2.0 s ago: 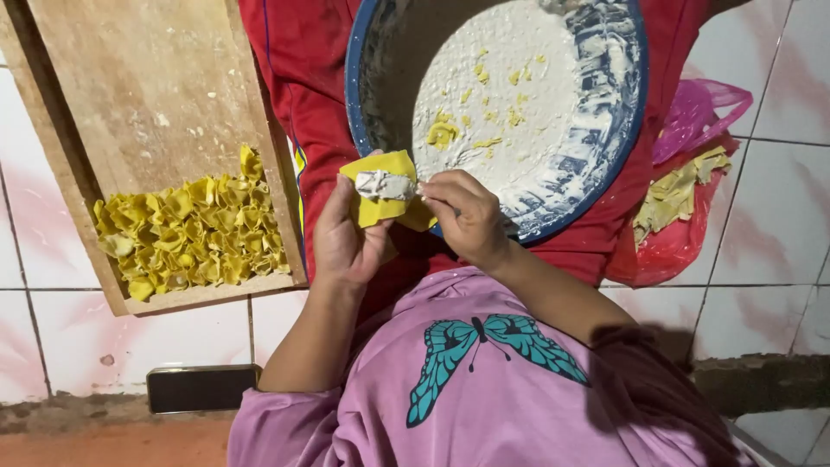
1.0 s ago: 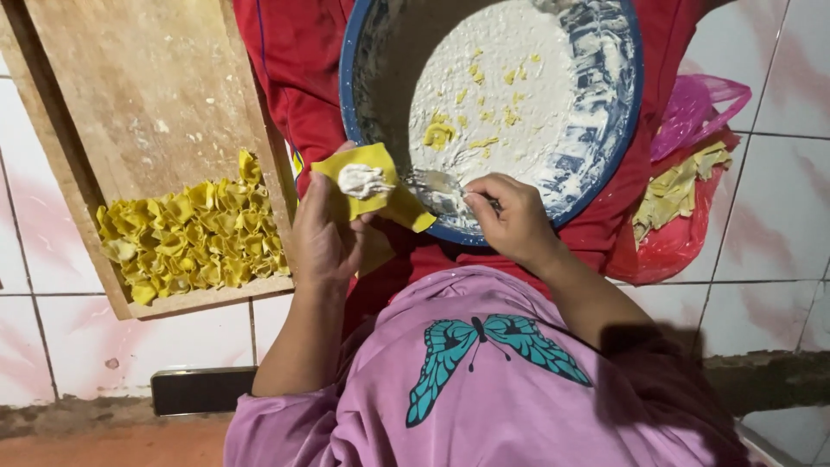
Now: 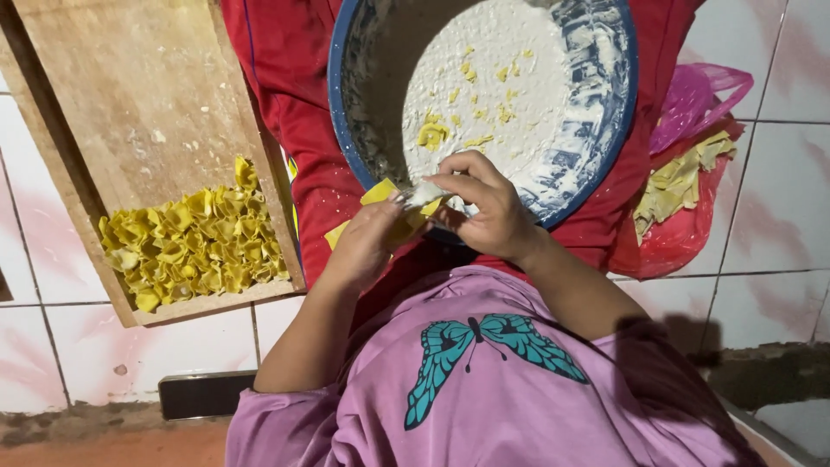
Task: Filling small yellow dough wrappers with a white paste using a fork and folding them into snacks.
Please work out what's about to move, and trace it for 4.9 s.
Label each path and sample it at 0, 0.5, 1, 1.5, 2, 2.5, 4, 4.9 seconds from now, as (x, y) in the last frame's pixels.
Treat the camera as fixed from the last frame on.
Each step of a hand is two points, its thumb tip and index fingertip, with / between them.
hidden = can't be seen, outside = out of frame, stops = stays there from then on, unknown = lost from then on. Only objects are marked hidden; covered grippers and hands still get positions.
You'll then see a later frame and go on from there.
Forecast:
metal fork: (438, 198) (463, 200) (481, 198) (517, 163) (500, 191) (495, 162) (491, 202) (431, 181)
yellow dough wrapper: (415, 211) (417, 206) (444, 209) (482, 201) (484, 194) (239, 181) (226, 172) (226, 172)
yellow dough wrapper: (379, 193) (379, 193) (379, 193) (379, 193) (379, 193) (379, 193) (399, 206) (340, 186)
left hand: (400, 190)/(409, 221) (394, 203)/(416, 184) (442, 205)/(440, 185) (467, 200)/(465, 184) (474, 203)/(477, 179) (241, 180)/(239, 177) (415, 227)/(415, 227) (327, 193)/(322, 186)
right hand: (424, 205)/(427, 183) (442, 199)/(439, 193) (452, 196)/(458, 195) (503, 181)/(501, 198) (483, 190)/(483, 182) (486, 182)/(487, 178) (502, 202)/(496, 207) (441, 197)/(436, 185)

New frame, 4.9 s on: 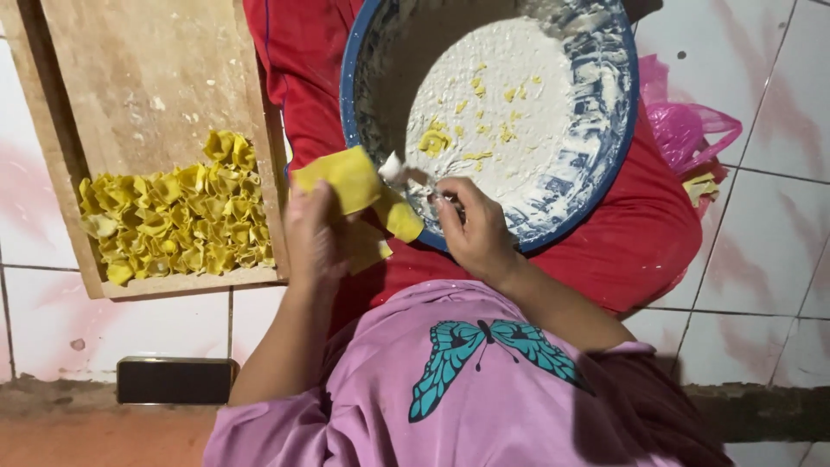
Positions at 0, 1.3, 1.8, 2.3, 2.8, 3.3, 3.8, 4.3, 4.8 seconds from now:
metal fork: (432, 185) (464, 212) (460, 224) (486, 181) (457, 204) (487, 184) (484, 192) (464, 201) (482, 211)
yellow dough wrapper: (340, 179) (417, 221) (435, 211) (443, 212) (439, 209) (207, 159) (228, 152) stops
yellow dough wrapper: (399, 217) (399, 217) (399, 217) (399, 217) (399, 217) (399, 217) (399, 217) (385, 198) (377, 203)
left hand: (327, 183)/(322, 176) (399, 182)/(437, 185) (433, 216)/(435, 194) (426, 217)/(422, 204) (435, 219)/(438, 193) (206, 154)/(204, 154) (213, 159)/(209, 155) (412, 228)/(408, 223) (348, 210)/(351, 203)
right hand: (439, 202)/(436, 190) (441, 208)/(439, 207) (445, 208)/(438, 213) (466, 199)/(461, 201) (446, 201)/(444, 199) (469, 196)/(471, 191) (482, 203)/(481, 201) (482, 207)/(476, 212) (490, 215)/(487, 220)

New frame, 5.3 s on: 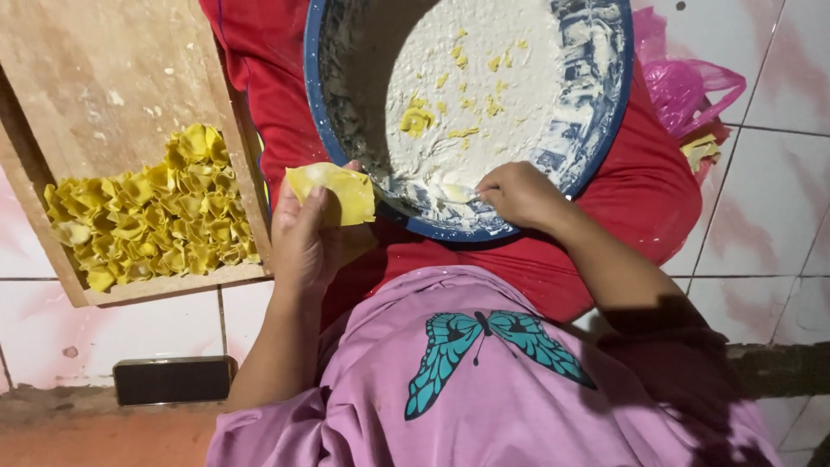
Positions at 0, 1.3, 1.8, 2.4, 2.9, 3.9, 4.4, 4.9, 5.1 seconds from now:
metal fork: (472, 196) (466, 191) (448, 192) (434, 164) (437, 167) (469, 184) (481, 174) (473, 173) (488, 152)
yellow dough wrapper: (333, 192) (332, 185) (329, 185) (368, 169) (385, 162) (449, 193) (457, 195) (445, 186) (443, 181)
left hand: (324, 188)/(318, 170) (308, 182)/(316, 158) (307, 178)/(313, 168) (344, 153)/(363, 144) (349, 150)/(372, 139) (432, 163)/(446, 196) (447, 178)/(449, 163) (437, 172)/(436, 157) (433, 170)/(432, 156)
right hand: (483, 199)/(476, 201) (482, 196)/(479, 203) (460, 197)/(457, 204) (459, 182)/(443, 173) (459, 180)/(448, 170) (437, 192)/(443, 187) (455, 183)/(456, 180) (467, 176)/(465, 163) (464, 170)/(460, 167)

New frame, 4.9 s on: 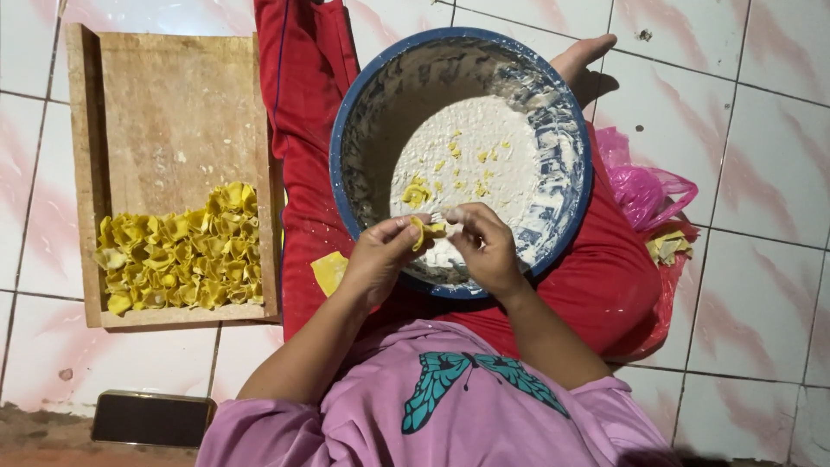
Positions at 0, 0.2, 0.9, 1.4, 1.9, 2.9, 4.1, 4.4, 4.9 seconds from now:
metal fork: (453, 227) (468, 213) (457, 208) (449, 225) (463, 208) (462, 225) (465, 241) (431, 233) (451, 246)
yellow dough wrapper: (425, 231) (425, 228) (432, 228) (429, 235) (281, 207) hidden hidden hidden hidden
yellow dough wrapper: (331, 272) (331, 272) (331, 272) (331, 272) (331, 272) (331, 272) (382, 221) (408, 219) (389, 207)
left hand: (424, 225)/(426, 215) (421, 223)/(422, 214) (428, 229)/(425, 217) (434, 250)/(436, 217) (297, 208)/(291, 201) (294, 254)/(297, 252) (362, 220)/(370, 213) (380, 214)/(391, 221) (359, 194)/(385, 194)
right hand: (448, 229)/(446, 218) (447, 226)/(444, 224) (430, 244)/(440, 227) (434, 231)/(428, 233) (449, 221)/(448, 221) (475, 236)/(466, 229) (480, 256)/(471, 246) (440, 249)/(435, 235) (441, 251)/(447, 231)

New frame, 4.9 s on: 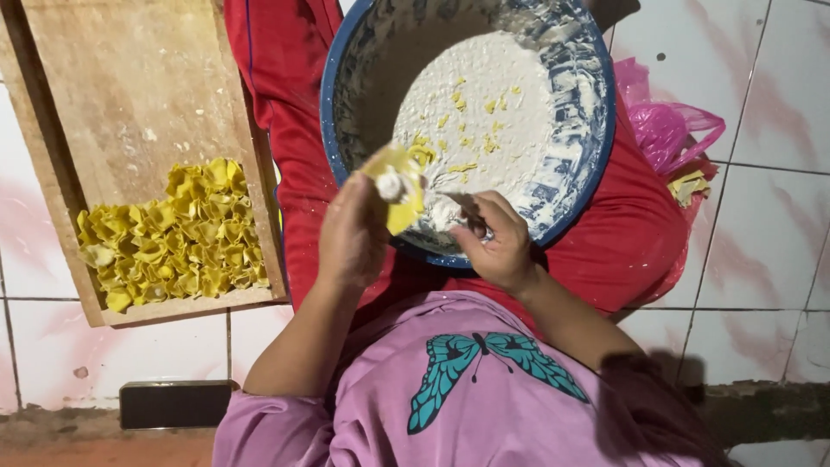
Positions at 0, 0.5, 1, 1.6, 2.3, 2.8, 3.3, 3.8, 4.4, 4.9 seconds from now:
metal fork: (462, 218) (442, 227) (464, 213) (472, 199) (473, 192) (458, 215) (441, 210) (438, 199) (459, 186) (485, 201)
yellow dough wrapper: (394, 187) (420, 217) (426, 214) (433, 211) (436, 213) (424, 216) (408, 217) (409, 215) (300, 203) hidden
left hand: (356, 171)/(385, 167) (406, 195)/(430, 226) (417, 213)/(431, 196) (424, 213)/(429, 194) (425, 210)/(424, 197) (416, 214)/(414, 195) (402, 209)/(398, 200) (408, 217)/(400, 193) (302, 214)/(302, 207) (179, 187)/(169, 191)
right hand: (451, 224)/(456, 202) (435, 215)/(430, 208) (451, 207)/(444, 199) (465, 200)/(459, 187) (450, 202)/(449, 200) (440, 221)/(437, 206) (419, 217)/(421, 203) (427, 218)/(421, 199) (437, 217)/(441, 191) (464, 218)/(467, 202)

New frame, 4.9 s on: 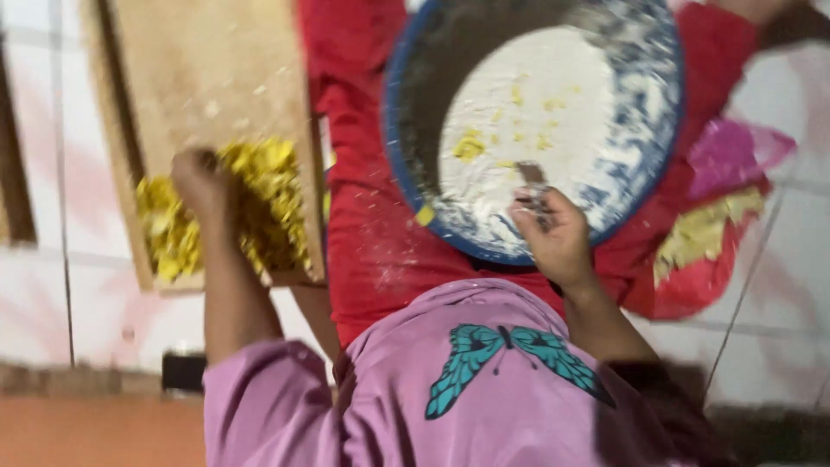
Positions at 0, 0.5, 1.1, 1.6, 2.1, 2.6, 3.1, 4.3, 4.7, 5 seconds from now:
metal fork: (537, 195) (521, 199) (506, 222) (515, 234) (517, 240) (511, 239) (510, 239) (205, 230) (339, 211) (475, 169)
stack of yellow dough wrappers: hidden (685, 256) (685, 256) (661, 258) (669, 256) (680, 253) (673, 268) (398, 278) (385, 242) (384, 231)
left hand: (226, 158)/(217, 161) (453, 239)/(463, 229) (526, 261)/(522, 270) (532, 264)/(520, 276) (535, 265)/(526, 275) (533, 265)/(523, 275) (537, 268)/(532, 268) (320, 256)/(328, 252) (375, 259)/(375, 272) (387, 265)/(380, 247)
right hand: (513, 211)/(517, 195) (518, 217)/(506, 214) (672, 268)/(678, 259) (638, 266)/(648, 270) (645, 257)/(653, 259) (657, 249)/(661, 256) (673, 268)/(692, 277) (407, 290)/(387, 252) (372, 239)/(356, 205) (483, 191)/(471, 180)

